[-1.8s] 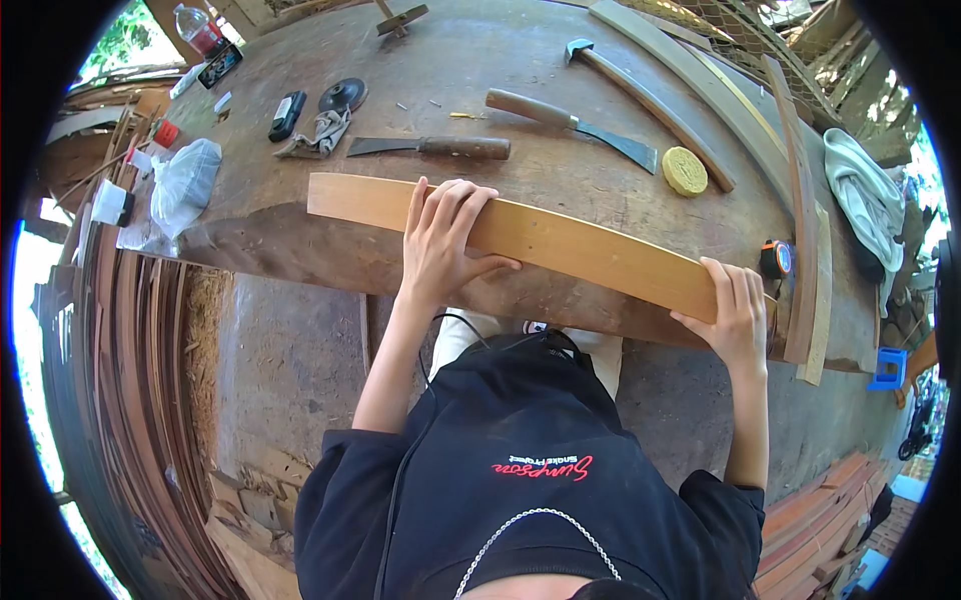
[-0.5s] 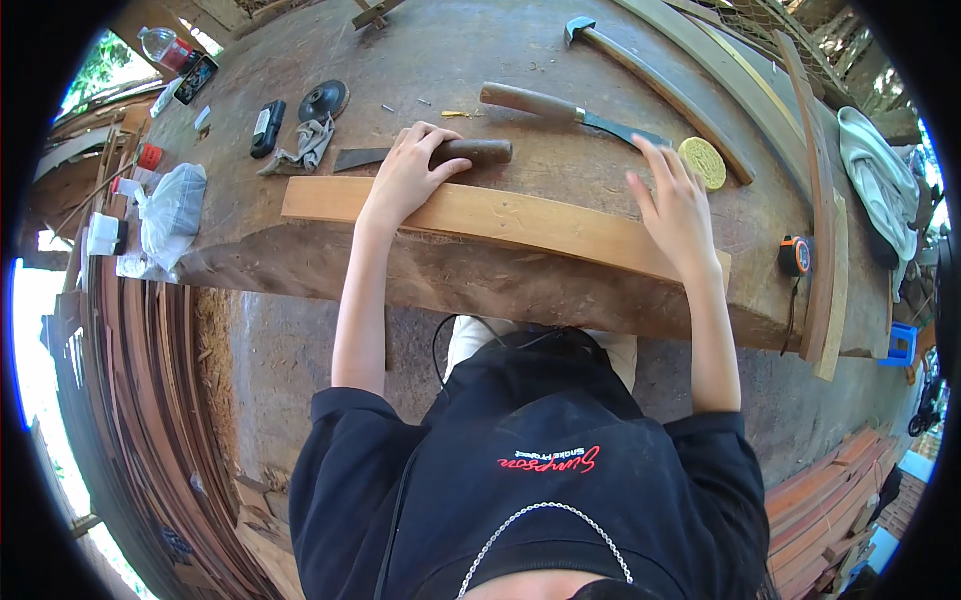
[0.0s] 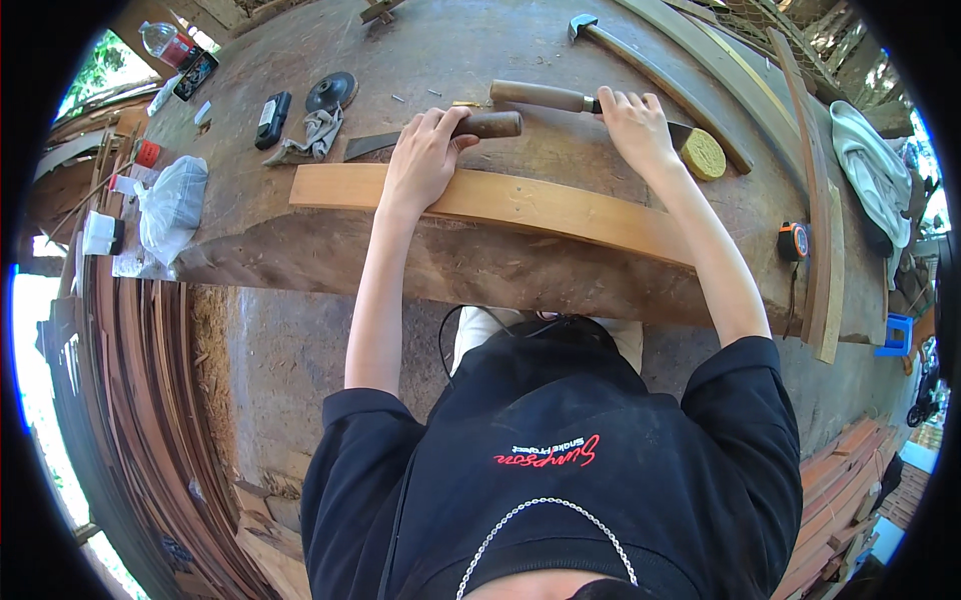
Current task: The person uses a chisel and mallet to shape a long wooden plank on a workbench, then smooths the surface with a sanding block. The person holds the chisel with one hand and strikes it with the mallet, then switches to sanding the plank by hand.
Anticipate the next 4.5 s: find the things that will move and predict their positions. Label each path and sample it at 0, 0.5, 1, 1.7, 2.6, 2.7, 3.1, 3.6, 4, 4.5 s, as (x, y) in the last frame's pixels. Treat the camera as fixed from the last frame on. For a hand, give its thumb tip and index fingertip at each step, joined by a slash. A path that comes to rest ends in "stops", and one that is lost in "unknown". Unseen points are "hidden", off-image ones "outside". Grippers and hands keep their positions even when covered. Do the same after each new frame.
chisel with dark brown handle: (435, 132) (641, 192) (698, 269) (634, 231) (548, 197) (546, 197) (504, 183) (470, 169) (446, 170) (420, 165)
wide chisel with lighter handle and metal ferrule: (590, 105) (774, 221) (828, 380) (762, 352) (730, 329) (638, 292) (609, 296) (553, 292) (560, 277) (556, 274)
left hand: (472, 138)/(463, 111) (682, 223)/(686, 192) (722, 296)/(726, 272) (667, 255)/(664, 228) (596, 210)/(585, 192) (593, 207)/(581, 191) (553, 189)/(539, 172) (520, 172)/(505, 158) (497, 172)/(480, 161) (468, 167)/(454, 155)
right hand: (602, 114)/(609, 100) (777, 220)/(754, 226) (827, 382)/(812, 359) (763, 362)/(739, 341) (728, 335)/(696, 300) (638, 297)/(617, 294) (618, 300)/(597, 296) (551, 294)/(562, 288) (561, 276)/(557, 285) (546, 273)/(545, 275)

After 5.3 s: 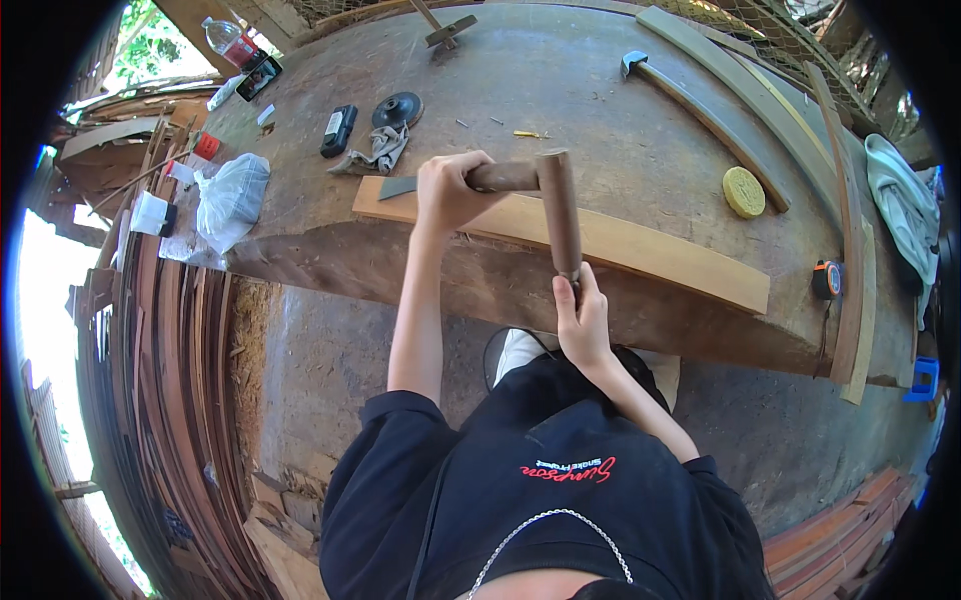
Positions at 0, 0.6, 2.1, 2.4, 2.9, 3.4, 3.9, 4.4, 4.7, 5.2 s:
chisel with dark brown handle: (463, 178) (698, 316) (636, 250) (607, 243) (557, 226) (519, 217) (472, 208) (443, 203) (433, 203) (416, 202)
wide chisel with lighter handle and metal ferrule: (569, 279) (795, 349) (697, 351) (785, 371) (745, 351) (672, 334) (578, 298) (561, 295) (620, 276) (541, 269)
left hand: (507, 183)/(493, 172) (716, 360)/(727, 339) (673, 270)/(662, 254) (648, 256)/(639, 242) (599, 234)/(592, 222) (559, 225)/(551, 211) (512, 207)/(503, 198) (485, 200)/(476, 192) unknown
right hand: (558, 279)/(561, 280) (797, 343)/(782, 342) (704, 356)/(682, 362) (786, 373)/(752, 352) (747, 351)/(716, 336) (665, 341)/(641, 327) (573, 301)/(574, 307) (554, 294)/(556, 288) (597, 270)/(581, 289) (529, 267)/(532, 271)

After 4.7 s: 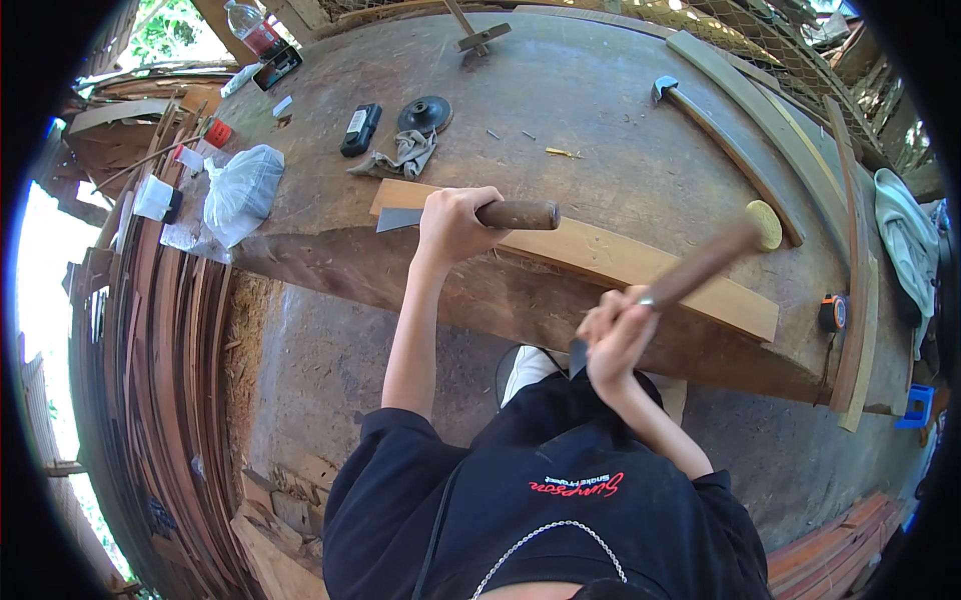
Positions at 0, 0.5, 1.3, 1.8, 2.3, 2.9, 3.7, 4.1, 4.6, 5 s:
chisel with dark brown handle: (458, 216) (441, 214) (718, 339) (700, 288) (685, 270) (655, 255) (597, 217) (574, 208) (543, 198) (528, 193)
wide chisel with lighter handle and metal ferrule: (646, 303) (566, 291) (815, 383) (808, 417) (743, 377) (765, 377) (707, 332) (677, 315) (637, 320) (620, 298)
right hand: (625, 297)/(606, 313) (556, 289)/(556, 292) (819, 383)/(799, 376) (813, 421)/(791, 401) (744, 376)/(722, 378) (770, 375)/(749, 375) (719, 331)/(698, 333) (683, 314)/(669, 317) (640, 314)/(638, 317) (624, 297)/(618, 305)

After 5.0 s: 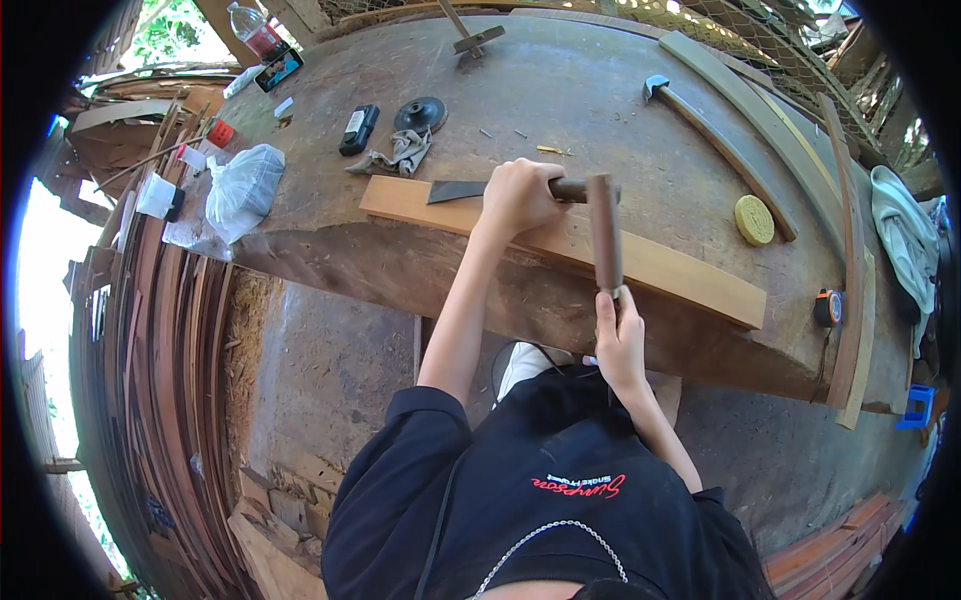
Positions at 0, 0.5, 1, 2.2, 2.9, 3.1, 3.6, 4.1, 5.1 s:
chisel with dark brown handle: (520, 190) (492, 185) (454, 167) (621, 289) (535, 245) (541, 242) (510, 225) (480, 219) (440, 203)
wide chisel with lighter handle and metal ferrule: (610, 292) (613, 278) (622, 267) (695, 378) (751, 361) (662, 355) (621, 315) (597, 323) (569, 303)
left hand: (567, 198)/(557, 188) (535, 194)/(527, 183) (497, 172)/(491, 160) (643, 305)/(649, 290) (573, 259)/(568, 242) (572, 257)/(569, 239) (544, 231)/(538, 220) (516, 225)/(510, 213) (484, 203)/(471, 195)
right hand: (614, 291)/(608, 300) (612, 276)/(602, 283) (618, 269)/(610, 277) (714, 391)/(698, 380) (742, 364)/(722, 362) (655, 360)/(646, 359) (627, 321)/(623, 319) (592, 318)/(594, 319) (557, 298)/(564, 298)

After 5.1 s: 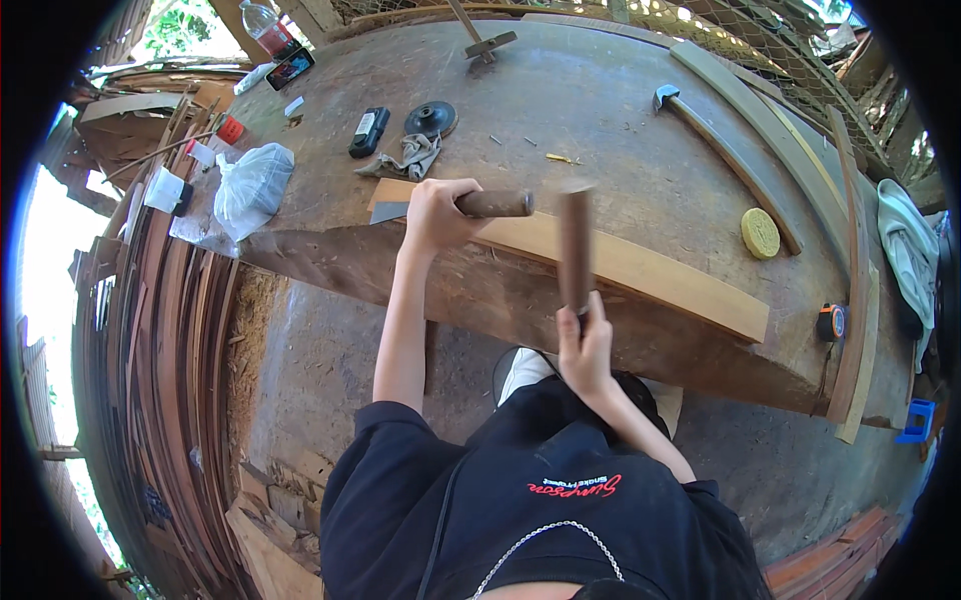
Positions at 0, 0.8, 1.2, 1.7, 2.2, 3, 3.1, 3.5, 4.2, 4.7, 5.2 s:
chisel with dark brown handle: (451, 207) (590, 265) (645, 293) (620, 266) (580, 246) (548, 230) (542, 229) (525, 217) (488, 203) (475, 203) (462, 202)
wide chisel with lighter handle and metal ferrule: (575, 312) (699, 330) (776, 363) (724, 381) (728, 366) (645, 352) (688, 347) (619, 349) (694, 331) (678, 327) (692, 319)
left hand: (494, 209)/(482, 200) (624, 282)/(636, 270) (676, 321)/(677, 304) (655, 295)/(649, 275) (611, 268)/(611, 250) (583, 248)/(579, 233) (579, 245)/(575, 229) (567, 231)/(561, 216) (529, 214)/(519, 201) unknown
right hand: (563, 307)/(570, 306) (696, 328)/(679, 330) (777, 356)/(759, 356) (729, 377)/(712, 375) (725, 361)/(709, 363) (651, 350)/(643, 346) (684, 343)/(672, 343) (612, 343)/(612, 343) (674, 331)/(650, 337) (659, 327)/(639, 319) (668, 323)/(650, 302)

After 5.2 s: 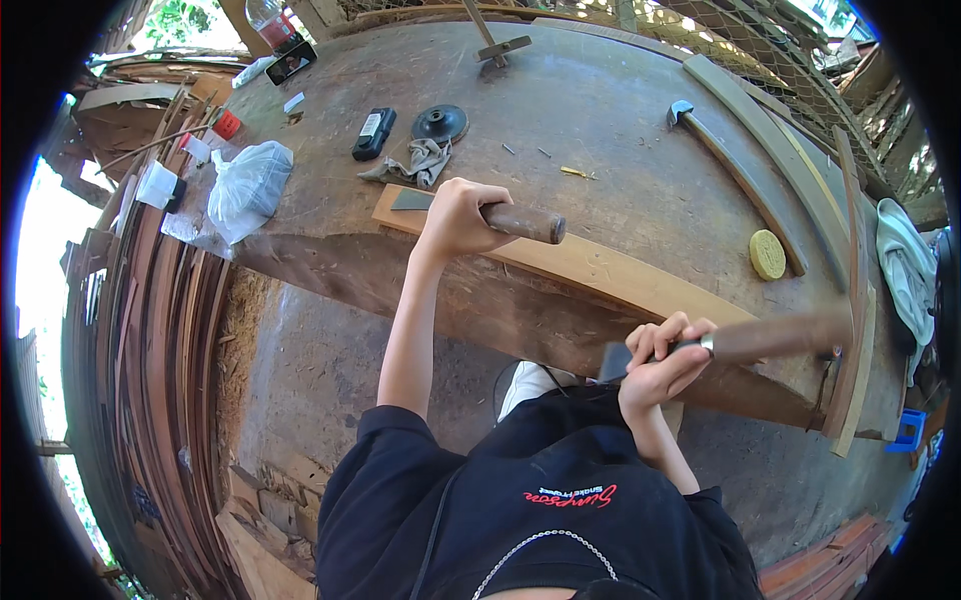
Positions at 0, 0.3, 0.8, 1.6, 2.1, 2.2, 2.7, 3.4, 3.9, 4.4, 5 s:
chisel with dark brown handle: (475, 213) (470, 212) (449, 201) (739, 371) (710, 322) (707, 314) (663, 280) (599, 261) (571, 240) (538, 230) (505, 213)
wide chisel with lighter handle and metal ferrule: (706, 345) (581, 340) (592, 340) (787, 428) (774, 430) (737, 406) (740, 400) (743, 380) (672, 346) (637, 347) (659, 332)
left hand: (516, 224)/(506, 210) (512, 222)/(500, 208) (490, 207)/(479, 196) (762, 402)/(756, 387) (731, 343)/(731, 327) (731, 335)/(729, 320) (702, 301)/(690, 286) (641, 275)/(629, 262) (607, 248)/(597, 234) (581, 243)/(568, 230) (548, 223)/(534, 209)
right hand: (684, 349)/(664, 325) (579, 338)/(574, 336) (585, 331)/(582, 329) (798, 427)/(779, 409) (779, 434)/(756, 420) (754, 409)/(730, 411) (744, 398)/(724, 404) (737, 374)/(707, 378) (684, 355)/(659, 359) (646, 342)/(635, 345) (655, 327)/(641, 334)

